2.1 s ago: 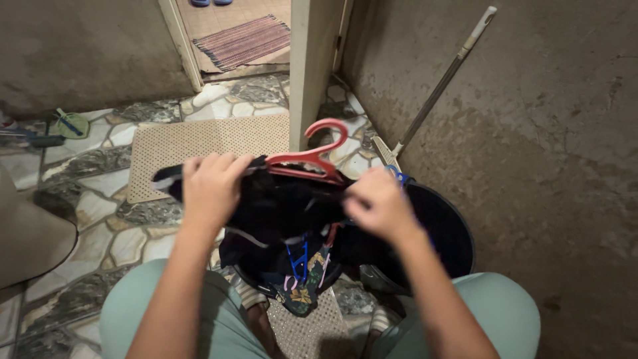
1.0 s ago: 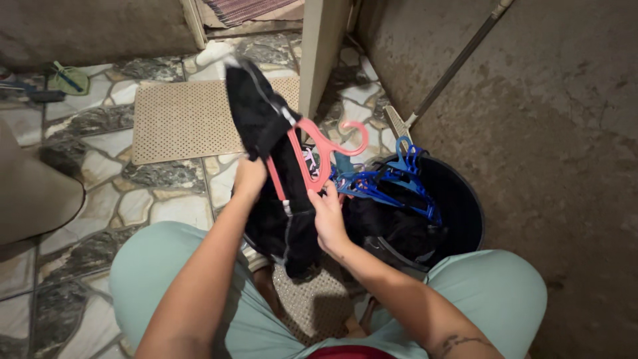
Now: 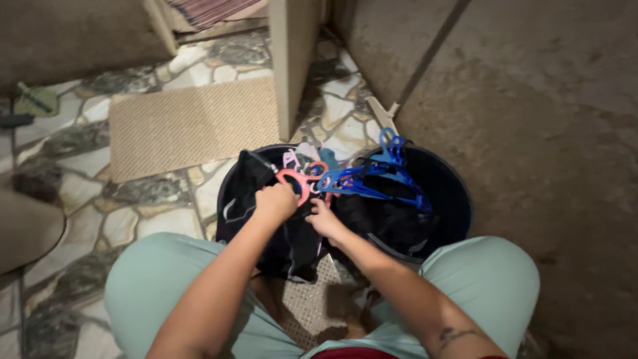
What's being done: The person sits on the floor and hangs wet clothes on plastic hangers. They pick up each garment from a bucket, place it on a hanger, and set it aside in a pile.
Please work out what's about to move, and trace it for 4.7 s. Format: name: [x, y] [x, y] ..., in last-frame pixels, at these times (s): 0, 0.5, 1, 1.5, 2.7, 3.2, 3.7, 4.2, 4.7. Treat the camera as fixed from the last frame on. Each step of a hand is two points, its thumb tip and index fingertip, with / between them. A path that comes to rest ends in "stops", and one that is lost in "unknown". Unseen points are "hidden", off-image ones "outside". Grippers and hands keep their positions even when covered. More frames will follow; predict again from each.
pink plastic hanger: [297, 179] [347, 158] stops
black garment with grey seams: [269, 219] [277, 190] stops
plain black garment: [384, 219] [386, 216] [417, 182] [360, 80] [477, 168] [412, 170] [401, 162] [405, 153] [451, 153]
left hand: [298, 195]/[286, 193] [364, 195]/[359, 194] [402, 204]/[399, 168] [320, 78]/[331, 73] [432, 211]/[424, 181] [405, 134]/[400, 146] [370, 109]/[362, 120] [359, 125]/[366, 106] [351, 137]/[344, 134]
right hand: [306, 216]/[307, 200] [396, 229]/[403, 207] [408, 174]/[407, 168] [370, 219]/[379, 196] [492, 127]/[472, 135] [390, 187]/[397, 167] [501, 134]/[495, 131] [426, 157]/[430, 152] [545, 131]/[545, 124]

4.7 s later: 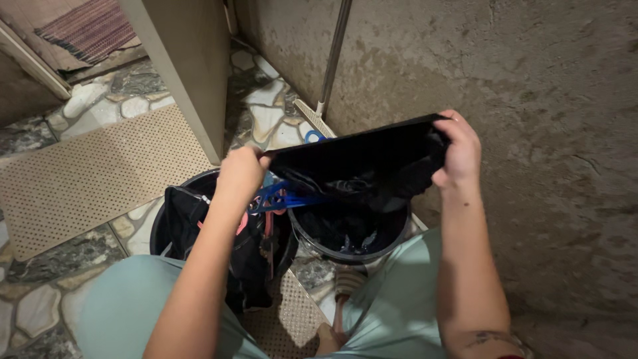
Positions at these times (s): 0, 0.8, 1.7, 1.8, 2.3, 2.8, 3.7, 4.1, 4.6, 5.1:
plain black garment: [359, 165] [329, 163] [357, 178] [357, 178] [374, 211] [368, 208] [363, 214] [366, 204] [358, 198] [347, 184]
blue plastic hanger: hidden hidden hidden hidden [318, 175] [318, 175] [322, 172] [329, 114] [386, 115] [446, 92]
left hand: [271, 158]/[263, 156] [251, 125]/[262, 134] [292, 155]/[289, 174] [293, 159]/[297, 173] [282, 187]/[263, 183] [298, 183]/[282, 162] [293, 162]/[292, 162] [300, 152]/[312, 125] [345, 214]/[330, 202] [308, 165]/[292, 145]
right hand: [442, 120]/[440, 113] [424, 132]/[425, 126] [418, 135]/[420, 142] [418, 135]/[419, 143] [375, 177]/[389, 179] [366, 177]/[381, 174] [353, 177]/[354, 179] [381, 129]/[351, 146] [394, 135]/[381, 139] [453, 119]/[439, 124]

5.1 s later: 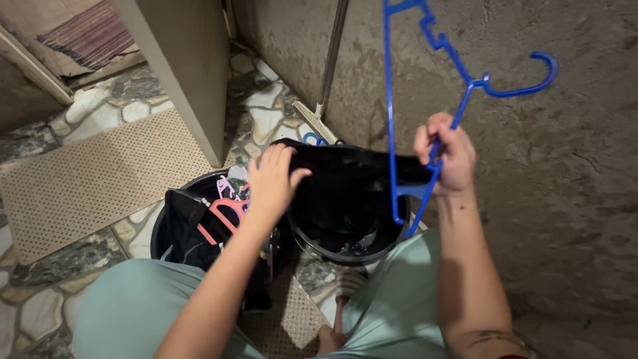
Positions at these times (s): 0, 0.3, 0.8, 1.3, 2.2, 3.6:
plain black garment: [344, 189] [337, 201] [327, 204] [323, 194] [331, 196] [279, 203]
blue plastic hanger: [439, 100] [418, 113] [326, 134] [361, 138] [314, 123] [344, 136]
left hand: [307, 172]/[291, 152] [302, 174]/[300, 169] [321, 174]/[320, 175] [264, 144]/[265, 135] [320, 177]/[326, 156] [227, 160]/[232, 164]
right hand: [446, 125]/[433, 131] [406, 136]/[399, 140] [354, 168]/[343, 170] [398, 160]/[385, 153] [332, 191]/[341, 157] [379, 162]/[383, 148]

